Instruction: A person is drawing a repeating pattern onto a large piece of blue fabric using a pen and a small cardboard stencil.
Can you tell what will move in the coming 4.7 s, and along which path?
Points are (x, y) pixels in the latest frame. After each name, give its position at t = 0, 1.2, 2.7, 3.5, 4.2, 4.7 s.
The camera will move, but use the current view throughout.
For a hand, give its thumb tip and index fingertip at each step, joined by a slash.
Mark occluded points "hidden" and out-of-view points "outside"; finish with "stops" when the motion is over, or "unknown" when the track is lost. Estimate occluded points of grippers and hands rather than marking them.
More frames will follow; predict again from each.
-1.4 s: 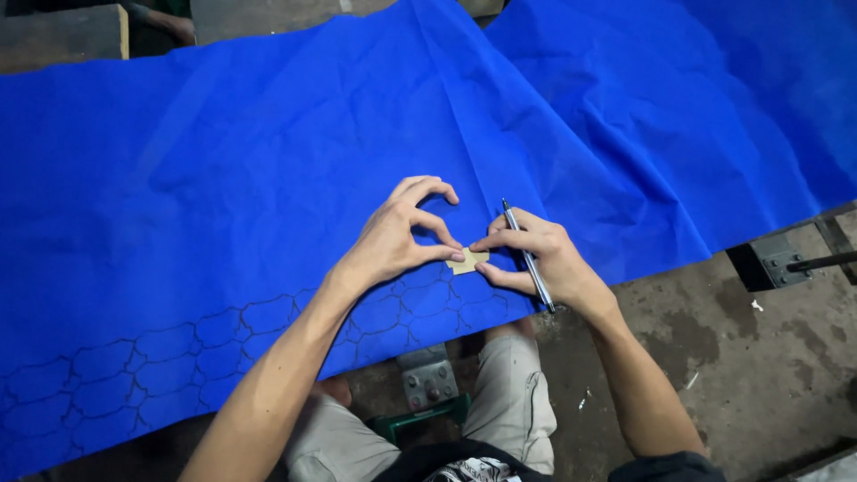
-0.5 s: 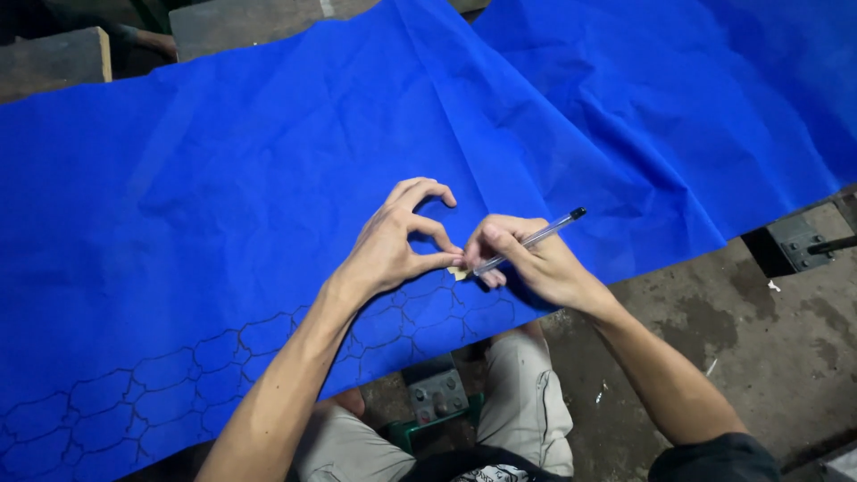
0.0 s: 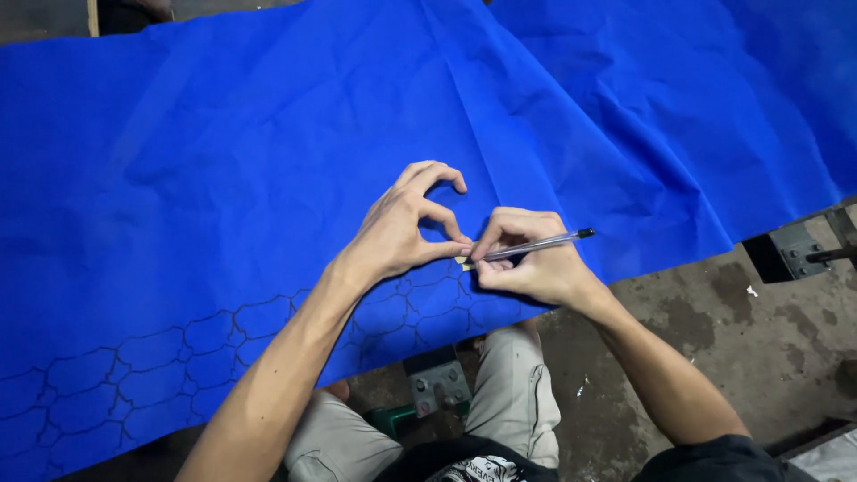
ballpoint pen: (533, 246) (523, 247) (511, 230) (511, 233) (518, 240) (580, 236)
right hand: (465, 266)/(474, 257) (456, 268)/(482, 271) (469, 275)/(483, 263) (468, 279)/(482, 272) (467, 277)/(486, 270) (517, 251)/(520, 234)

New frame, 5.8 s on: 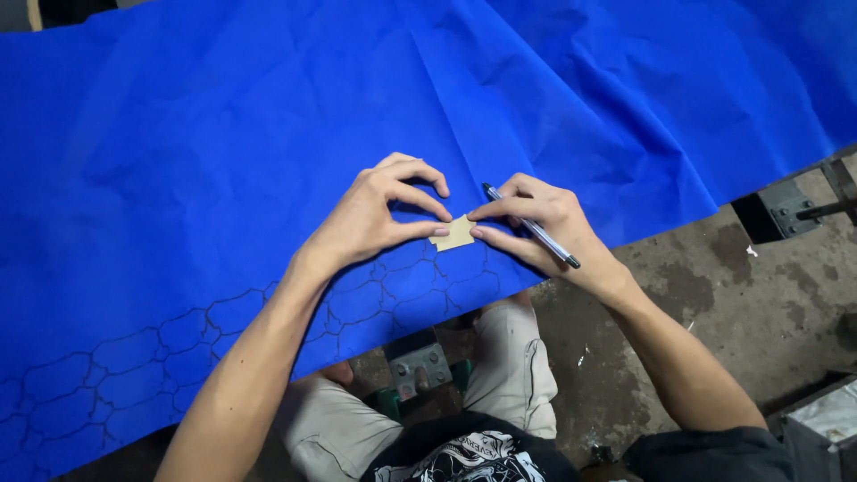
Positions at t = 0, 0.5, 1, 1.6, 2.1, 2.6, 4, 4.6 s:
left hand: (448, 232)/(449, 222) (442, 229)/(439, 221) (441, 232)/(437, 220) (442, 234)/(438, 222) (439, 214)/(438, 213) (441, 227)/(437, 221) stops

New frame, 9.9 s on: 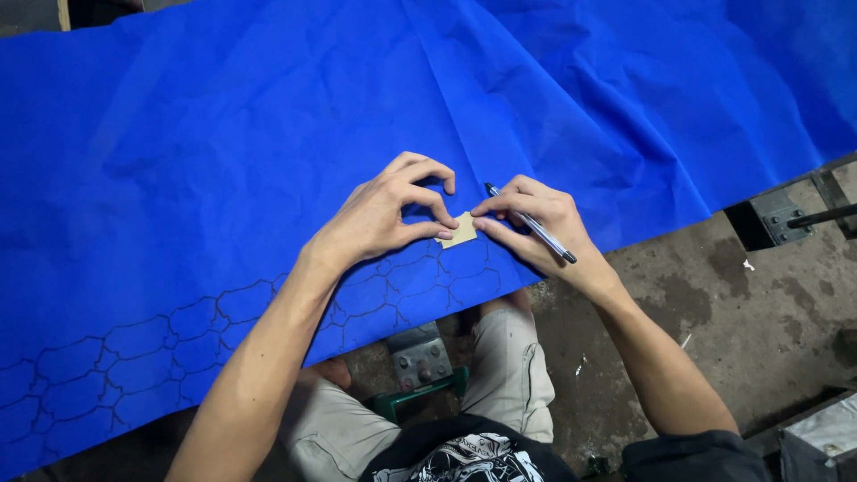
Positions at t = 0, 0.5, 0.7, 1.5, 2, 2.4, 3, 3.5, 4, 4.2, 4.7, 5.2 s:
ballpoint pen: (530, 222) (531, 223) (531, 222) (512, 236) (512, 223) (512, 223) (501, 227) (492, 225) stops
small cardboard stencil: (457, 230) (458, 229) (458, 230) (447, 237) (444, 239) (443, 237) (444, 242) stops
right hand: (474, 223)/(473, 211) (476, 220)/(473, 211) (476, 221)/(473, 210) (454, 250)/(455, 239) (454, 243)/(459, 231) (453, 244)/(458, 232) (438, 247)/(447, 237) (436, 248)/(453, 246) (435, 250)/(458, 250) (439, 256)/(459, 253) stops

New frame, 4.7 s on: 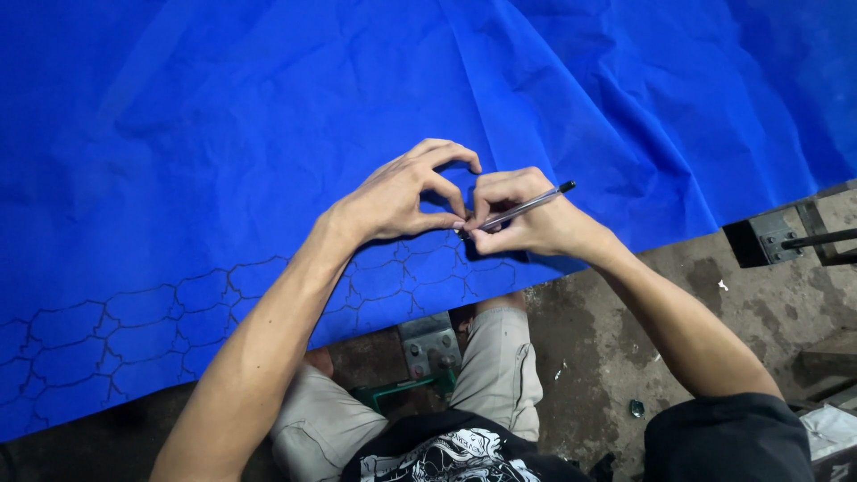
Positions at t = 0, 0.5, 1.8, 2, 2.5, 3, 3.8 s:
ballpoint pen: (520, 209) (517, 209) (562, 199) (561, 199) (556, 199) (558, 209) (558, 209)
small cardboard stencil: (459, 230) (459, 230) (478, 214) (478, 215) (483, 213) stops
left hand: (463, 227)/(461, 222) (462, 228)/(459, 223) (475, 222)/(460, 213) (474, 222)/(470, 215) (480, 215)/(476, 215) (482, 218)/(482, 217) (484, 217)/(484, 218)
right hand: (463, 239)/(483, 237) (463, 238)/(486, 236) (510, 219)/(509, 204) (511, 217)/(512, 202) (511, 219)/(508, 205) (512, 219)/(511, 214) (511, 222)/(511, 217)

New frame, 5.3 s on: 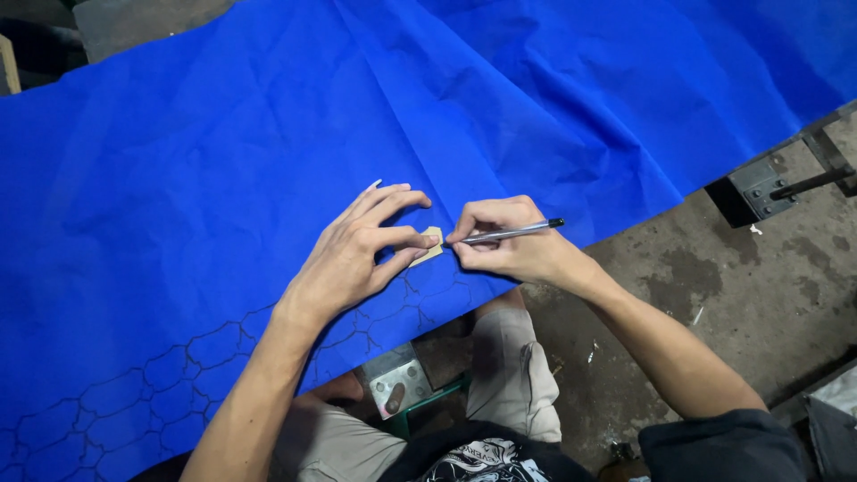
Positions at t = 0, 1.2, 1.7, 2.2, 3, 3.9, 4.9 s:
ballpoint pen: (503, 233) (503, 230) (513, 216) (509, 212) (506, 213) (508, 220) (511, 224)
left hand: (425, 252)/(424, 254) (424, 251)/(423, 251) (423, 257)/(437, 249) (399, 280)/(436, 245) stops
right hand: (453, 245)/(454, 242) (453, 247)/(453, 243) (465, 228)/(461, 220) (458, 235)/(460, 226) (453, 229)/(458, 225) (451, 231)/(461, 231) (450, 236)/(468, 238)

